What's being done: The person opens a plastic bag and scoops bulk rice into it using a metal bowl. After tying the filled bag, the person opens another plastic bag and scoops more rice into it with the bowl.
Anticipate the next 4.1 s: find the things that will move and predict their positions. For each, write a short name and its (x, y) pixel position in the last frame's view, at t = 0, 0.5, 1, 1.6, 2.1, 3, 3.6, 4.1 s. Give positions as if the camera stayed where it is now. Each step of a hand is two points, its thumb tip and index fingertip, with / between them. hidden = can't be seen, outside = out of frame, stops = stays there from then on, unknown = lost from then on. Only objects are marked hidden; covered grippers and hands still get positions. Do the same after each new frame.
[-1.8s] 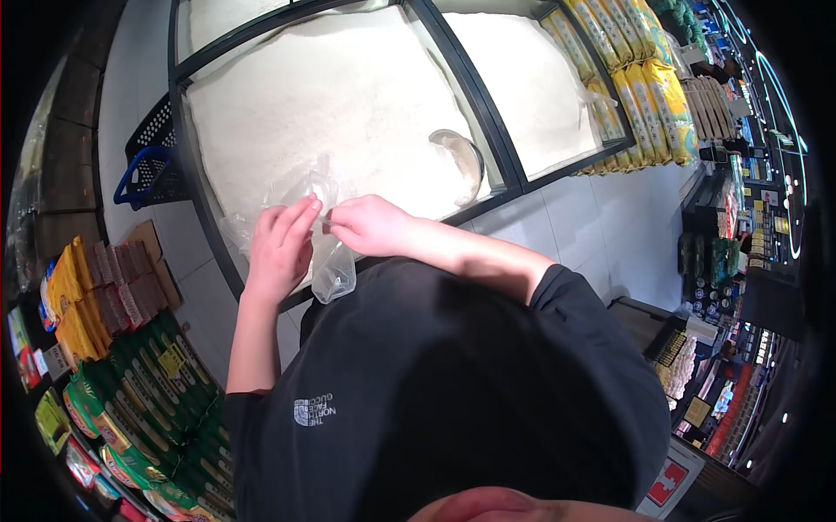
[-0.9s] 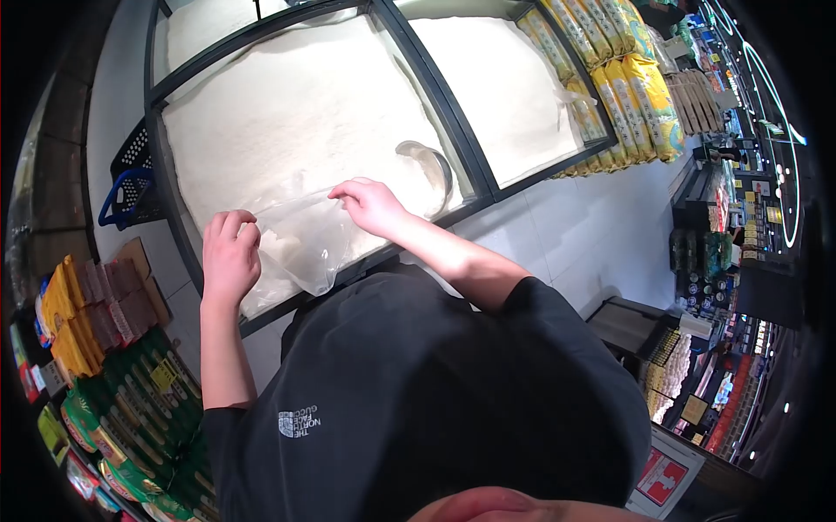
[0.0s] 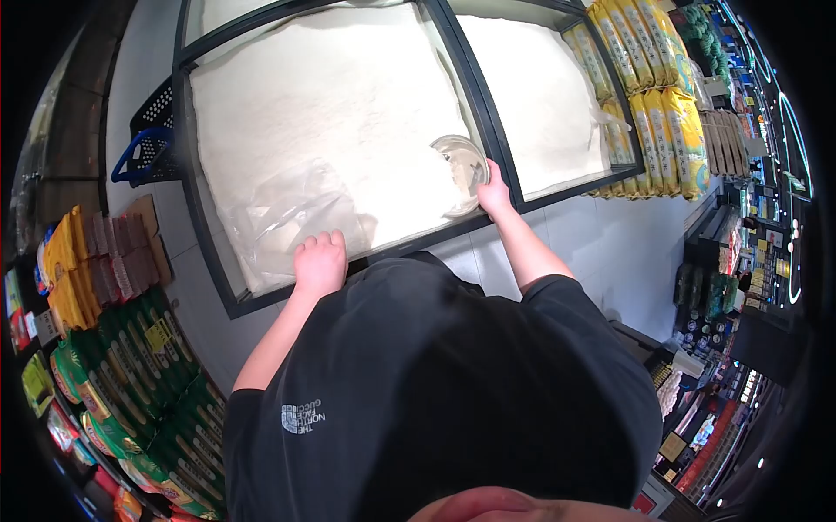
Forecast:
clear plastic bag: (311, 215) (309, 225) (306, 226) (286, 224) (278, 228) (273, 212) (267, 234) (266, 225)
metal bowl: (460, 175) (447, 174) (409, 189) (367, 217) (349, 217) (349, 220) (337, 216) (348, 218)
left hand: (341, 255)/(332, 241) (283, 234)/(278, 223) (272, 181)/(284, 159) (317, 288)/(315, 273) (311, 287)/(308, 284) (274, 264)/(279, 260) (258, 272)/(249, 263) (284, 255)/(281, 249)
right hand: (483, 186)/(487, 160) (475, 197)/(483, 172) (446, 219)/(460, 179) (401, 249)/(419, 206) (380, 254)/(404, 210) (376, 255)/(398, 215) (367, 252)/(387, 211) (379, 258)/(401, 211)

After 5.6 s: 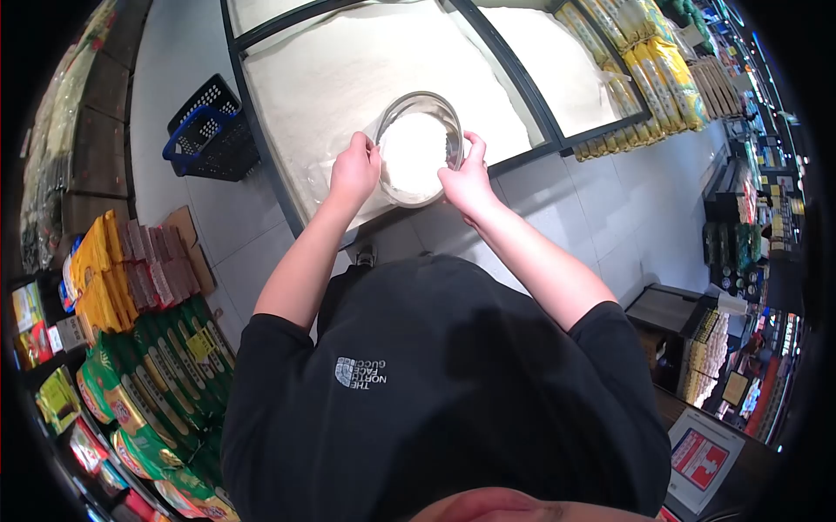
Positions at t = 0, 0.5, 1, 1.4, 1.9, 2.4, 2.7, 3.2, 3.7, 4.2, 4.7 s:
clear plastic bag: (372, 176) (366, 174) (368, 176) (364, 173) (364, 170) (354, 172) (364, 153) (360, 178) (375, 173) (368, 180) (371, 187)
metal bowl: (418, 149) (398, 153) (384, 153) (371, 151) (458, 137) (529, 98) (513, 93) (498, 86) (507, 117) stops
left hand: (377, 148)/(368, 149) (389, 155)/(381, 153) (373, 160)/(367, 158) (361, 164)/(354, 166) (348, 170)/(341, 171) (328, 181)/(309, 168) (389, 175)/(362, 171) (395, 191)/(384, 168) (410, 184)/(400, 159) (351, 198)/(336, 191) (339, 165)/(325, 174)
right hand: (442, 173)/(468, 135) (419, 177)/(443, 139) (408, 181)/(421, 140) (398, 188)/(406, 143) (477, 176)/(511, 150) (540, 126)/(554, 97) (523, 114)/(528, 89) (507, 108)/(510, 83) (518, 128)/(525, 111) (521, 129)/(527, 114) (531, 131)/(530, 115)

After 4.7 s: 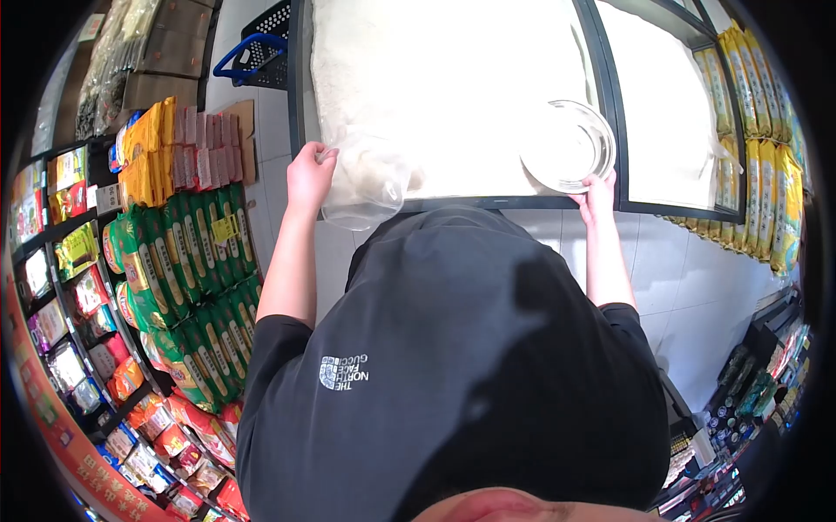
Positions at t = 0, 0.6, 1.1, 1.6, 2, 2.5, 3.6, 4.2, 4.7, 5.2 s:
clear plastic bag: (364, 180) (383, 161) (367, 166) (358, 167) (352, 163) (356, 160) (357, 163) (356, 151) (350, 159) (358, 153)
metal bowl: (568, 146) (506, 135) (407, 126) (378, 130) (363, 132) (350, 130) (572, 120) (574, 116) (574, 134) (570, 155)
left hand: (335, 151)/(322, 153) (355, 112)/(342, 122) (343, 100)/(349, 101) (340, 99)/(351, 108) (335, 98)/(348, 104) (333, 102)/(344, 106) (332, 136)/(318, 122) (363, 185)/(331, 162) (390, 193)/(380, 166) (380, 186)/(380, 156)
right hand: (585, 180)/(597, 159) (538, 176)/(550, 145) (440, 164)/(469, 122) (408, 175)/(431, 129) (392, 176)/(405, 131) (383, 177)/(369, 135) (575, 146)/(581, 117) (576, 135)/(583, 107) (572, 150)/(591, 123) (585, 175)/(606, 161)

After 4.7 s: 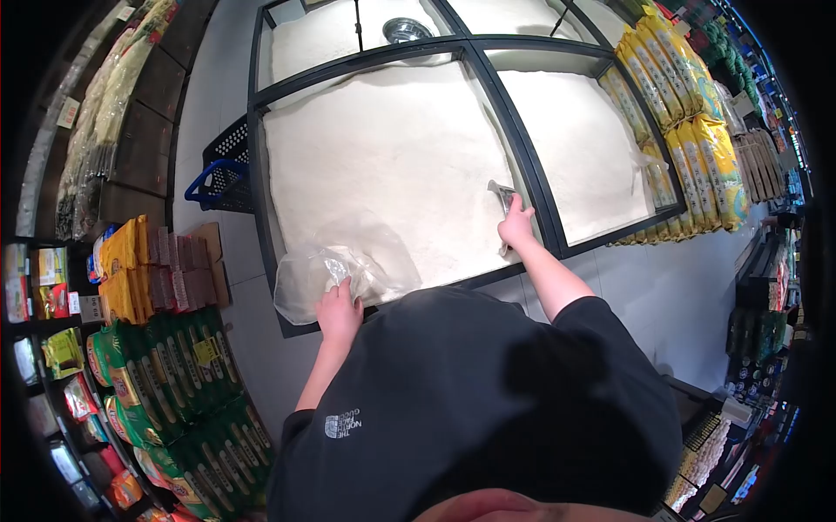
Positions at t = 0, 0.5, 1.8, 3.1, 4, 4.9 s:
clear plastic bag: (320, 277) (325, 271) (327, 285) (311, 293) (307, 290) (310, 280)
metal bowl: (504, 209) (506, 228) (389, 226) (330, 270) (308, 265) (495, 212)
left hand: (359, 301)/(346, 279) (349, 297)/(345, 270) (316, 320)/(313, 313) (290, 268)/(299, 225) (295, 282)/(284, 243) (330, 311)/(325, 301)
right hand: (506, 223)/(517, 193) (523, 240)/(538, 220) (420, 256)/(434, 220) (351, 290)/(368, 248) (334, 298)/(327, 257) (500, 234)/(510, 201)

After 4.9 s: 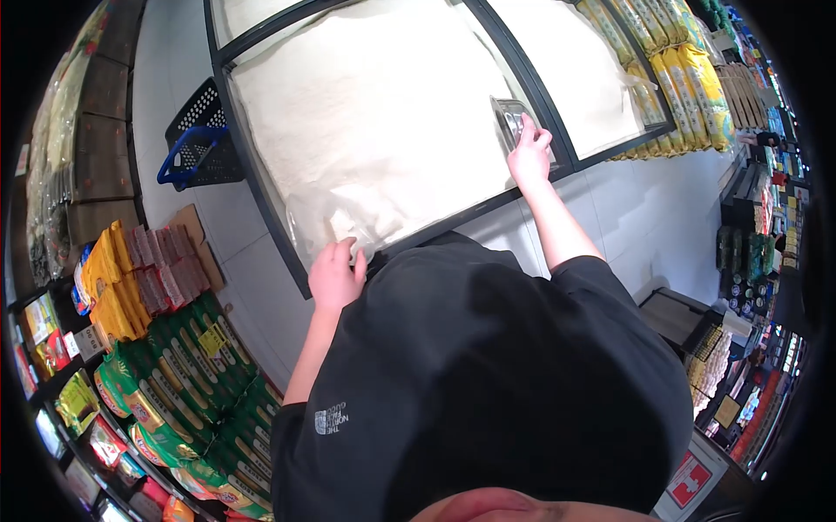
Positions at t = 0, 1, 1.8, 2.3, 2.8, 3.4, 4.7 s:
clear plastic bag: (333, 224) (333, 218) (325, 226) (324, 233) (320, 237) (322, 242) (330, 227)
metal bowl: (512, 128) (511, 144) (474, 140) (379, 184) (340, 214) (320, 231) (520, 138)
left hand: (362, 255)/(354, 244) (384, 239)/(371, 215) (391, 241)/(379, 220) (318, 252)/(293, 261) (329, 256)/(298, 239) (324, 265)/(298, 234) (329, 266)/(304, 250)
right hand: (520, 149)/(527, 116) (531, 158)/(538, 135) (509, 158)/(505, 127) (424, 192)/(412, 149) (379, 225)/(371, 180) (362, 252)/(341, 211) (535, 154)/(560, 130)

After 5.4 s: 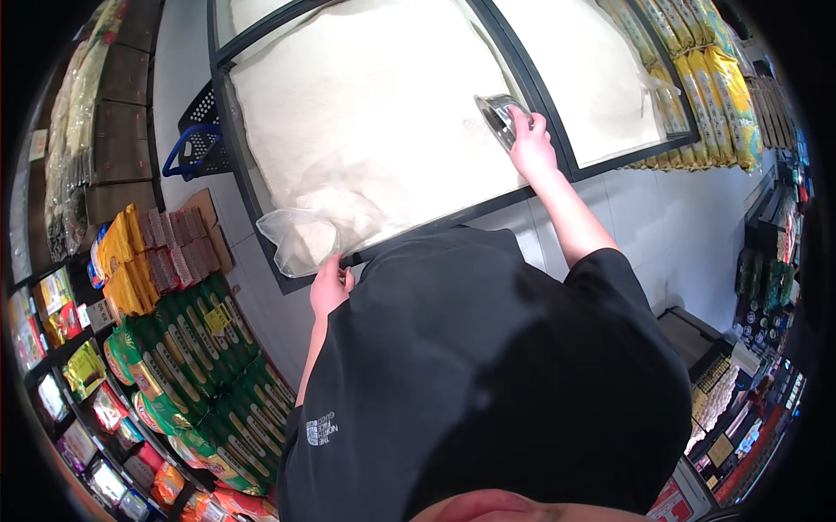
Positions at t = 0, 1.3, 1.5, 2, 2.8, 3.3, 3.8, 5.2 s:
clear plastic bag: (307, 235) (296, 237) (295, 241) (291, 247) (302, 236) (305, 227) (305, 229) (279, 237)
metal bowl: (500, 123) (493, 141) (497, 144) (503, 146) (479, 132) (487, 132) (474, 127) hidden
left hand: (347, 271)/(341, 253) (345, 214)/(346, 210) (343, 207)/(341, 207) (342, 232)/(333, 213) (305, 273)/(289, 266) (297, 267)/(293, 270) (282, 268)/(280, 269) (286, 310)/(277, 316)
right hand: (520, 143)/(514, 109) (525, 137)/(501, 118) (520, 137)/(503, 119) (531, 134)/(512, 117) (496, 116)/(478, 105) (491, 106)/(475, 93) (382, 222)/(381, 196) (284, 65)/(299, 52)

